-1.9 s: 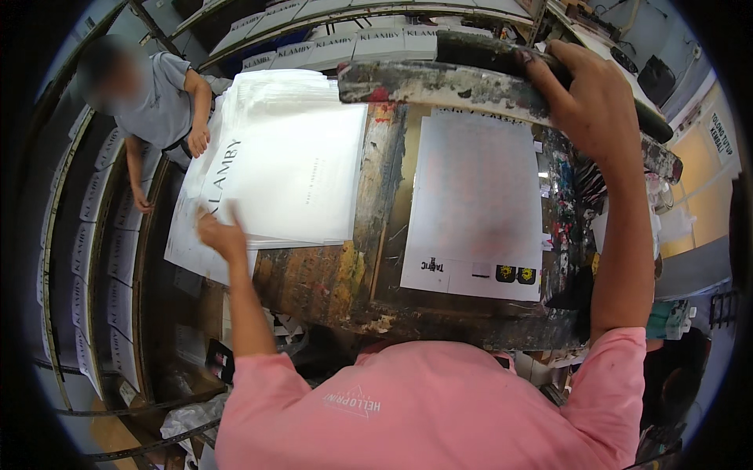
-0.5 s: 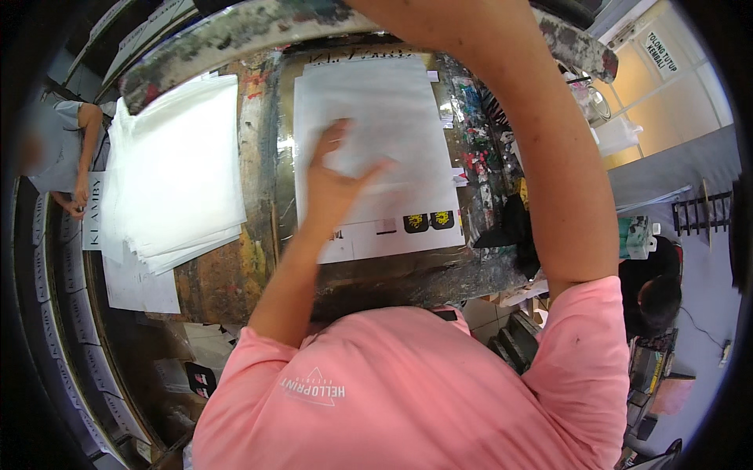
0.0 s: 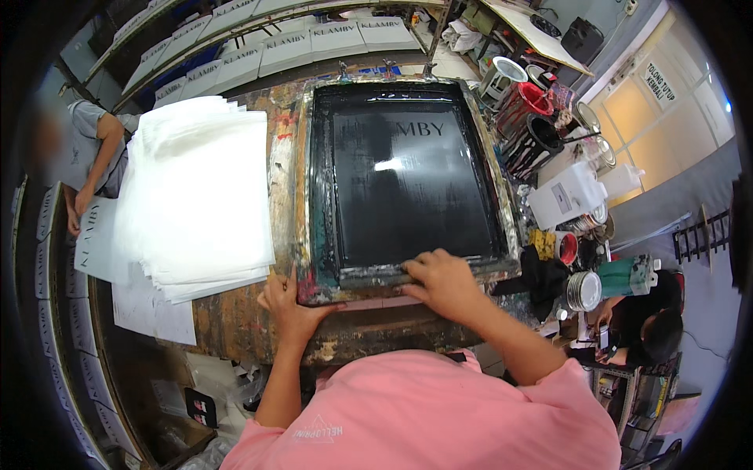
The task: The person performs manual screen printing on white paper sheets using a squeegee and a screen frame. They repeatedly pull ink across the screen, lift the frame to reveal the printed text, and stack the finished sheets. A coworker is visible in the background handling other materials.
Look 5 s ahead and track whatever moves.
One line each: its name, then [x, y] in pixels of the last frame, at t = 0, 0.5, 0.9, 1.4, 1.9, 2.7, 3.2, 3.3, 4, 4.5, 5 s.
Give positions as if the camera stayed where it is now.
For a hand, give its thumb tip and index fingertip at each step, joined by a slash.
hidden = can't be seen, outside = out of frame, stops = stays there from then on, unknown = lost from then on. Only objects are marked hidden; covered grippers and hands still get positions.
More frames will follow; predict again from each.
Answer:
wooden screen printing frame: [406, 188] [396, 183] [396, 183] [409, 178] [392, 71] [380, 92] [387, 100] [386, 74] [393, 81] [392, 90] [399, 86]
black ink-stained squeegee: [418, 270] [399, 140] [399, 114] [430, 251] [452, 15] [445, 34] [451, 59] [453, 35] hidden hidden hidden
white paper sheet: hidden hidden hidden hidden [397, 181] [290, 209] [186, 264] stops
left hand: [343, 307]/[296, 264] [344, 320]/[294, 274] [345, 319]/[291, 271] [334, 294]/[280, 248] [320, 130]/[318, 122] [196, 231]/[200, 231] [251, 269]/[227, 235] [293, 282]/[261, 230] [452, 305]/[465, 237] [427, 309]/[414, 236] [425, 313]/[408, 256]
right hand: [405, 291]/[410, 269] [379, 151]/[382, 134] [376, 122]/[385, 111] [411, 275]/[429, 248] [417, 11]/[444, 10] [433, 45]/[455, 21] [428, 49]/[453, 23] [407, 48]/outside [442, 22]/[478, 55] [420, 4]/[477, 62] [414, 15]/[455, 36]

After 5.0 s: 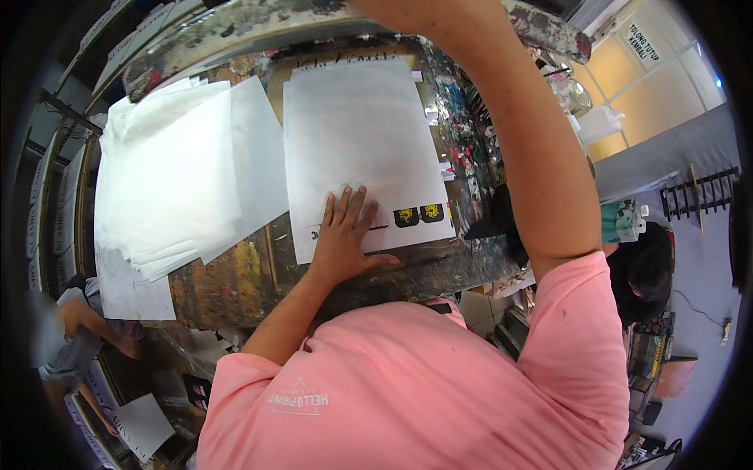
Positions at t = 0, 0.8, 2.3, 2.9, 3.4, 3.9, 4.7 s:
wooden screen printing frame: [329, 23] [365, 132] [340, 71] [323, 4] [333, 28] [338, 26] [288, 21]
black ink-stained squeegee: hidden [383, 208] [386, 12] outside outside outside hidden
white paper sheet: [359, 141] hidden [335, 141] [358, 134] [275, 157] [157, 213] [157, 213]
white paper sheet: [256, 164] [256, 164] [256, 164] [256, 164] [257, 158] [258, 151] [363, 141]
left hand: [394, 261]/[372, 203] [310, 269]/[263, 227] [194, 151]/[141, 133] [294, 81]/[293, 79] [178, 192]/[183, 197] [275, 233]/[240, 194] [435, 254]/[424, 191]
right hand: outside [369, 233]/[358, 202] [346, 18]/[377, 5] outside outside outside outside

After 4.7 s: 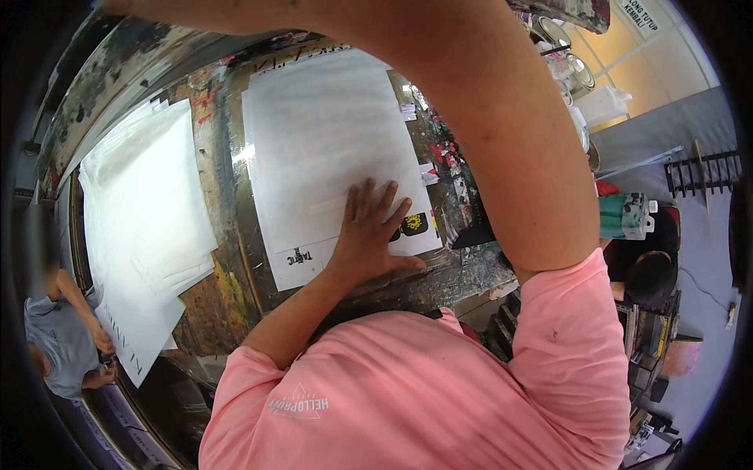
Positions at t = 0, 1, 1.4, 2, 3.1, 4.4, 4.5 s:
wooden screen printing frame: [200, 49] [331, 135] [331, 135] [331, 135] [182, 15] [216, 29] [216, 26]
black ink-stained squeegee: hidden [353, 208] [344, 170] [316, 59] outside outside outside
white paper sheet: [333, 147] hidden hidden hidden [313, 140] [103, 335] [103, 335]
left hand: [421, 266]/[405, 198] [267, 266]/[238, 244] [277, 292]/[234, 267] [291, 301]/[231, 264] [247, 92]/[242, 83] [236, 250]/[202, 209] [241, 247]/[208, 207]
right hand: outside [303, 241]/[319, 222] [306, 194]/[312, 177] [281, 79]/[292, 64] unknown

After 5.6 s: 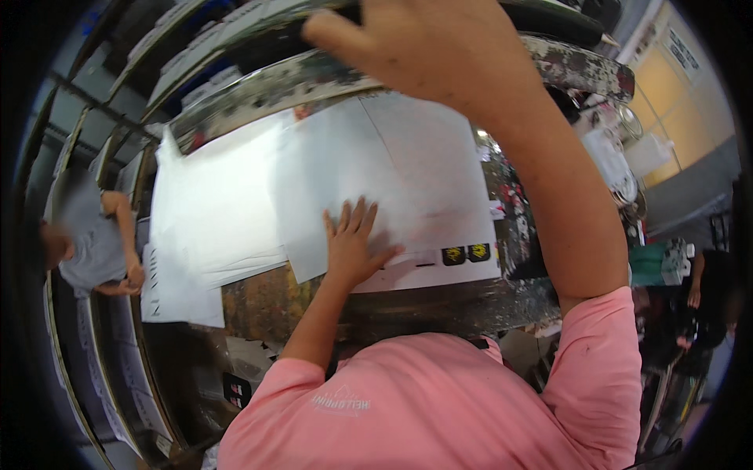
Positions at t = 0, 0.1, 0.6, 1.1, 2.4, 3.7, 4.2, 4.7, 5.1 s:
wooden screen printing frame: [347, 73] [348, 80] [361, 64] [384, 154] [412, 169] [347, 38] [344, 77] [347, 52] [322, 59]
black ink-stained squeegee: [400, 18] [402, 28] [413, 77] [420, 122] [413, 123] outside [392, 15] [392, 2] hidden
white paper sheet: [341, 188] [358, 184] [416, 173] [392, 227] hidden [413, 170] [286, 208] [218, 210] [218, 210]
white paper sheet: hidden hidden [297, 191] [297, 191] [297, 191] [297, 191] [297, 183] [296, 174] [370, 166]
left hand: [396, 245]/[376, 202] [410, 267]/[390, 212] [462, 281]/[453, 212] [288, 221]/[252, 178] [355, 300]/[305, 256] [341, 103]/[339, 99] [207, 248]/[213, 250] [340, 262]/[314, 206] [444, 278]/[438, 206]
right hand: [339, 9]/[398, 21] [335, 6]/[402, 29] outside/[404, 14] [364, 131]/[391, 69] [383, 137]/[394, 122] outside [359, 19]/outside [336, 20]/[384, 1] [338, 10]/[403, 23]

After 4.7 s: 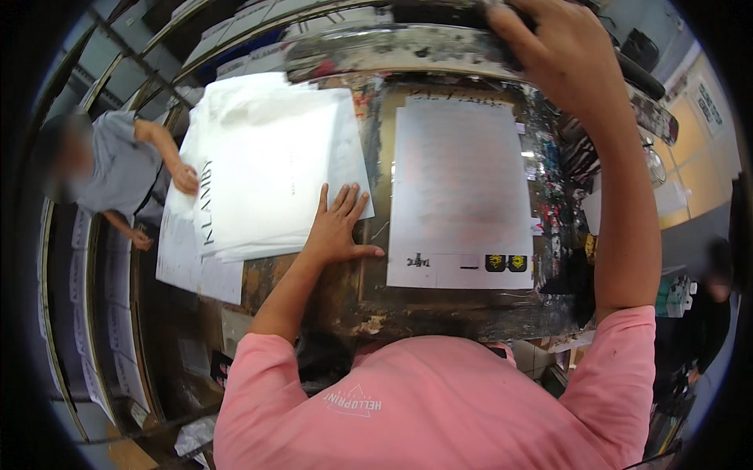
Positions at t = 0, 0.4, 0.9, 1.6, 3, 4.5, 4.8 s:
wooden screen printing frame: [471, 53] [461, 53] [487, 69] [478, 91] [463, 174] [465, 73] [465, 73]
black ink-stained squeegee: [535, 29] hidden hidden hidden [473, 155] [522, 30] [523, 35]
white paper sheet: [349, 159] [433, 162] [467, 177] [470, 185] hidden [407, 173] [299, 193]
left hand: [380, 254]/[361, 194] [480, 283]/[484, 214] [522, 302]/[528, 230] [443, 239]/[398, 175] [392, 294]/[346, 241] [300, 158]/[302, 163] [209, 220]/[211, 225]
right hand: [491, 25]/[521, 24] [504, 20]/[537, 49] [501, 22]/[533, 56] [485, 47]/[520, 56] [443, 163]/[454, 148] [490, 14]/[513, 8] [499, 33]/[519, 23]

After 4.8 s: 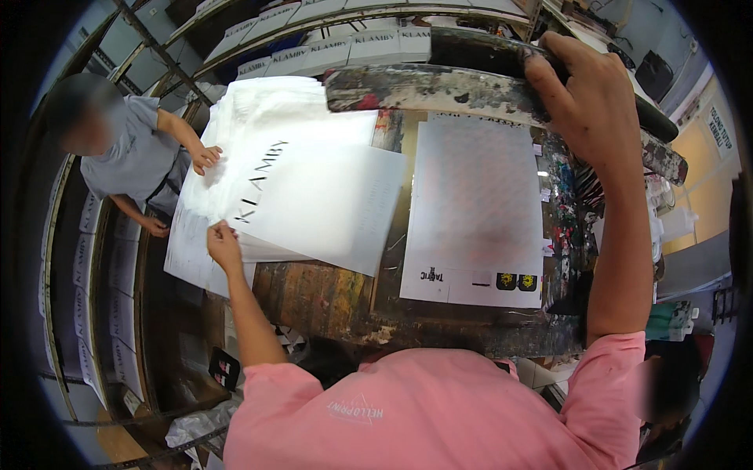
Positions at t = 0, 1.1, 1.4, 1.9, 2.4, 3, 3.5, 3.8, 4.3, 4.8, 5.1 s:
wooden screen printing frame: [494, 96] [494, 86] [511, 91] [503, 84] [489, 193] [482, 193] [482, 193] [495, 177] [568, 115] [572, 86] [563, 93]
black ink-stained squeegee: [553, 65] hidden hidden hidden [499, 271] [486, 142] [477, 163] [495, 227] [495, 49] [505, 20] [509, 36]
white paper sheet: [318, 200] [447, 166] [447, 166] [447, 166] [447, 166] hidden hidden hidden hidden hidden hidden
white paper sheet: hidden [446, 194] [487, 196] [494, 197] hidden hidden hidden hidden [503, 218] [480, 204] [478, 197]
left hand: [223, 218]/[225, 223] [464, 287]/[466, 225] [490, 296]/[504, 234] [494, 271]/[496, 207] [400, 292]/[372, 244] [395, 310]/[362, 267] [368, 261]/[356, 220] [377, 211]/[361, 176] [409, 124]/[396, 103] [428, 120]/[418, 106] [390, 94]/[391, 101]
right hand: [532, 61]/[549, 51] [536, 44]/[573, 95] [542, 39]/[569, 84] [532, 39]/[558, 66] [474, 282]/[481, 264] [457, 148]/[465, 136] [438, 167]/[452, 158] [439, 234]/[459, 215] [436, 71]/[467, 61] [447, 44]/[445, 27] [447, 38]/[482, 43]

